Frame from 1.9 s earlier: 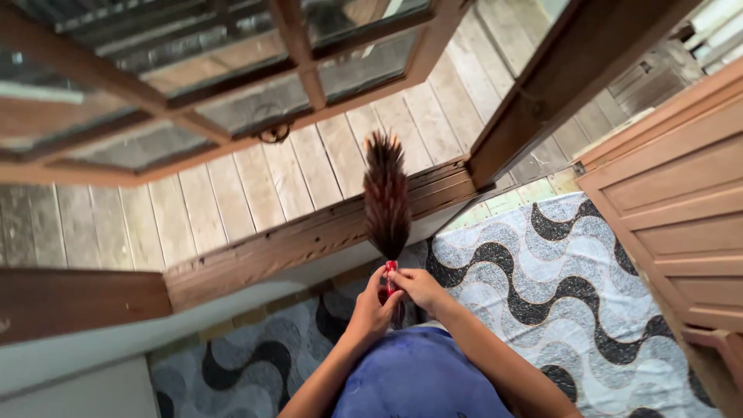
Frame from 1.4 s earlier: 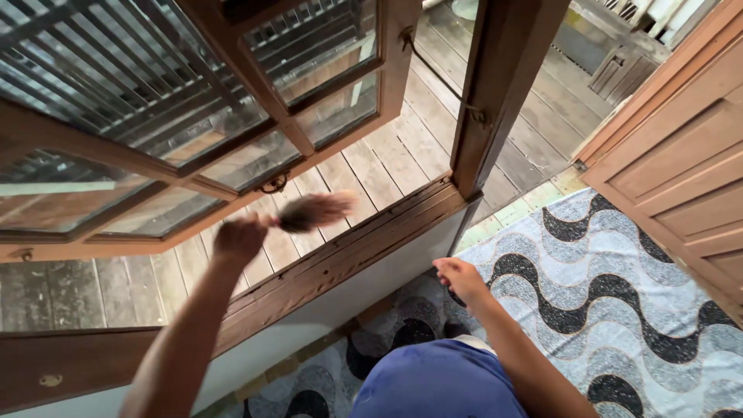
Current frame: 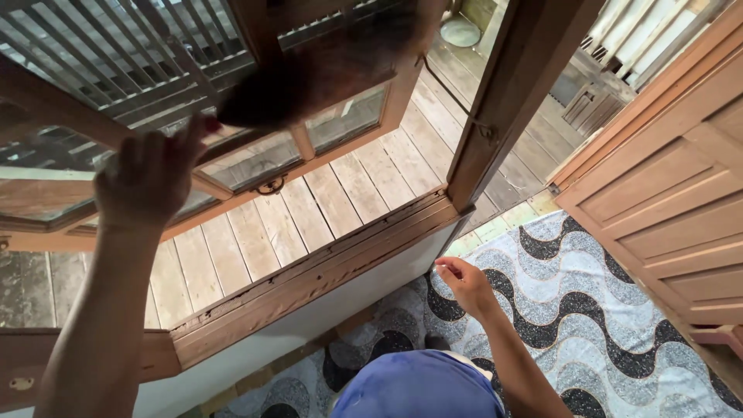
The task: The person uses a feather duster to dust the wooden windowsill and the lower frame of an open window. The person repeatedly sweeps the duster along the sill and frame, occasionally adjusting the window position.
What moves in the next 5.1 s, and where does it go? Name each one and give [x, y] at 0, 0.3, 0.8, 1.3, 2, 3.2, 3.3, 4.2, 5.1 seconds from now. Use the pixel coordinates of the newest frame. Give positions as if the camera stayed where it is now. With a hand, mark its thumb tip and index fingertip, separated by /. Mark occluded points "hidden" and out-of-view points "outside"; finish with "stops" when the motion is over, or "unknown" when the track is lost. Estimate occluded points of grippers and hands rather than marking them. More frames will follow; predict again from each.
brown feather duster with red handle: [290, 84] [270, 48] [247, 105] [301, 208] [322, 207] [301, 269] [296, 308] [371, 266] [311, 334]
left hand: [203, 132]/[188, 119] [186, 119]/[166, 79] [155, 169]/[138, 146] [261, 289]/[266, 274] [331, 334]/[331, 317] [356, 372]/[350, 358] [380, 368]/[373, 352] [409, 386]/[405, 368] outside
right hand: [441, 269]/[435, 266] [440, 273]/[434, 270] [433, 276]/[428, 275] [396, 291]/[395, 287] [380, 212]/[377, 196] [349, 276]/[337, 263] [363, 301]/[343, 288] [415, 319]/[407, 291] [370, 376]/[363, 345]

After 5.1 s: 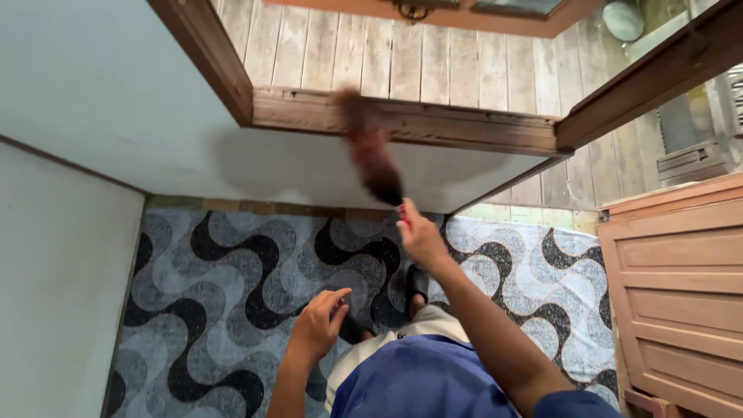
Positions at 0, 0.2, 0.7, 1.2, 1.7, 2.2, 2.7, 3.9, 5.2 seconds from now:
brown feather duster with red handle: [374, 160] [399, 144] [385, 163] [399, 143] [327, 124] [338, 114] [382, 122] [374, 125] [328, 124]
left hand: [345, 307]/[349, 292] [355, 303]/[358, 287] [400, 267]/[402, 254] [419, 259]/[418, 246] [368, 227]/[370, 212] [362, 229]/[363, 215] [405, 247]/[405, 234] [404, 240]/[403, 225] [367, 279]/[363, 264]
right hand: [403, 222]/[409, 198] [426, 202]/[429, 176] [435, 212]/[427, 189] [452, 184]/[444, 165] [382, 164]/[373, 144] [384, 157]/[376, 138] [426, 170]/[419, 150] [425, 165]/[415, 145] [383, 163]/[374, 143]

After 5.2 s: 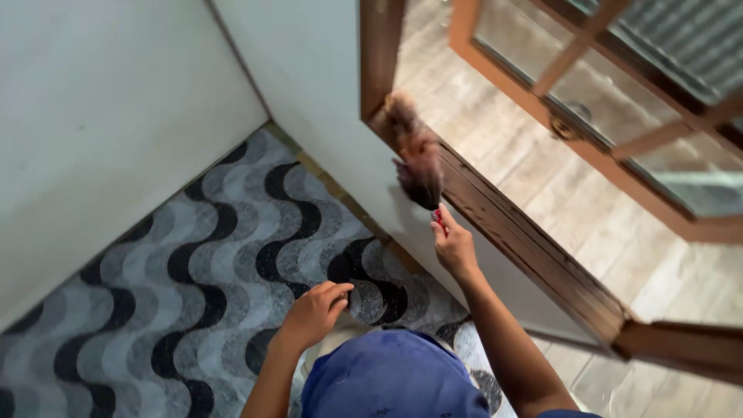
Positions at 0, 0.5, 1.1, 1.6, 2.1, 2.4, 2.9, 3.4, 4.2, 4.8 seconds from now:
brown feather duster with red handle: [419, 163] [480, 215] [568, 312] [461, 175] [416, 70] [447, 145] outside outside outside outside
left hand: [345, 301]/[353, 288] [394, 299]/[404, 287] [459, 319]/[473, 312] [362, 288]/[369, 276] [356, 286]/[365, 272] [372, 288]/[383, 279] [392, 284]/[403, 272] [387, 279]/[398, 270] [391, 272]/[404, 260] [370, 264]/[383, 253]
right hand: [438, 225]/[444, 204] [488, 278]/[498, 262] [532, 372]/[547, 367] [459, 226]/[453, 222] [409, 173]/[407, 153] [484, 198]/[478, 190] outside outside outside [712, 172]/[712, 177]

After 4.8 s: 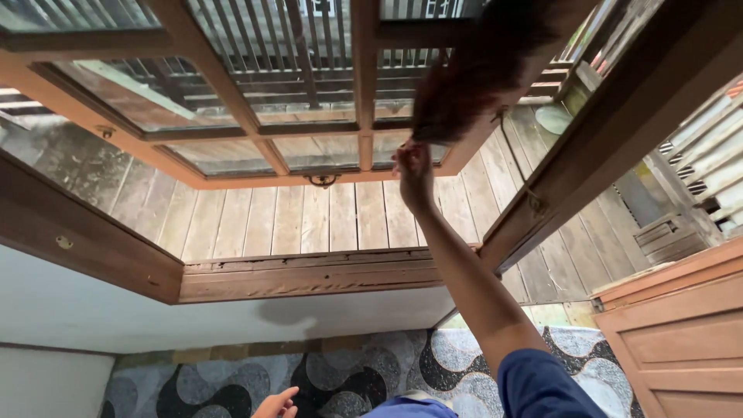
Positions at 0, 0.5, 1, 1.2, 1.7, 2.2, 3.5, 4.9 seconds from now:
brown feather duster with red handle: [470, 81] [309, 82] [266, 158] [293, 245] [342, 271] [273, 302] [453, 264] [306, 210]
left hand: [298, 402]/[300, 380] [265, 409]/[270, 390] outside/[289, 411] outside outside/[351, 414] outside/[322, 410] [372, 408]/[376, 392] [243, 394]/[251, 378]
right hand: [399, 150]/[404, 150] [330, 156]/[336, 154] [339, 197]/[334, 186] [367, 268]/[344, 252] [389, 316]/[384, 295] [336, 324]/[332, 304] [449, 340]/[452, 322] [332, 260]/[337, 241]

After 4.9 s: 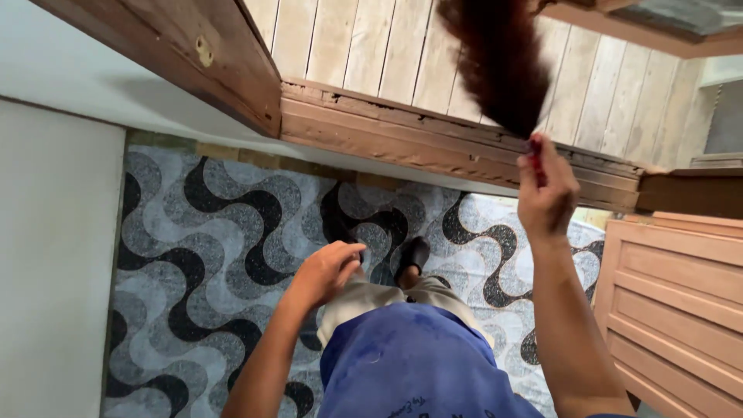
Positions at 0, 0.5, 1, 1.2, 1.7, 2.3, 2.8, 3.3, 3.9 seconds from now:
brown feather duster with red handle: [505, 64] [475, 70] [478, 167] [475, 162] [502, 91] outside outside outside outside
left hand: [358, 265]/[365, 250] [432, 266]/[440, 248] [490, 273]/[483, 266] [490, 262]/[475, 247] [419, 115]/[416, 101] outside outside outside outside
right hand: [518, 158]/[537, 134] [512, 176]/[527, 148] [483, 249]/[477, 240] [479, 254]/[475, 240] [502, 228]/[498, 219] [593, 262]/[582, 252] [605, 265]/[594, 252] [612, 256]/[597, 242] [597, 262]/[584, 248]

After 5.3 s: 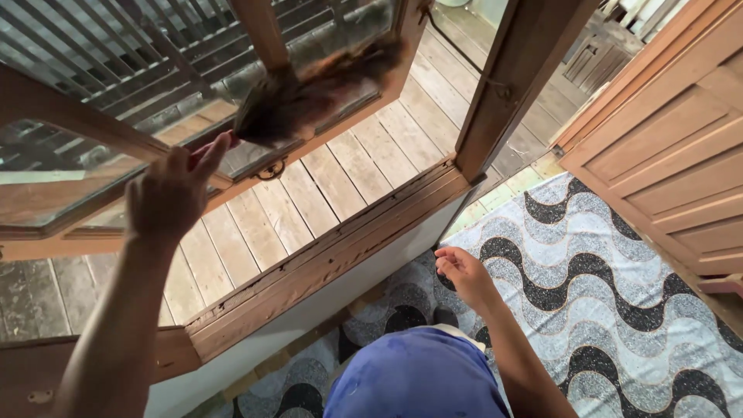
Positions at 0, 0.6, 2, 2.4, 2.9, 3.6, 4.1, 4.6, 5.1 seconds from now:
brown feather duster with red handle: [302, 102] [279, 176] [250, 185] [228, 186] [154, 173] [18, 165] outside outside [127, 156]
left hand: [202, 165]/[224, 135] [235, 204]/[245, 194] [331, 339]/[322, 323] [308, 352]/[303, 334] [307, 351]/[303, 333] [307, 347]/[302, 329] [307, 344]/[302, 326] [312, 346]/[305, 327] [309, 356]/[303, 338]
right hand: [441, 263]/[434, 259] [445, 266]/[442, 259] [287, 163]/[302, 146] [272, 147]/[280, 131] [245, 131]/[235, 121] [180, 129]/[175, 115] [285, 71]/[286, 76] [293, 97]/[295, 100] [246, 149]/[245, 139]

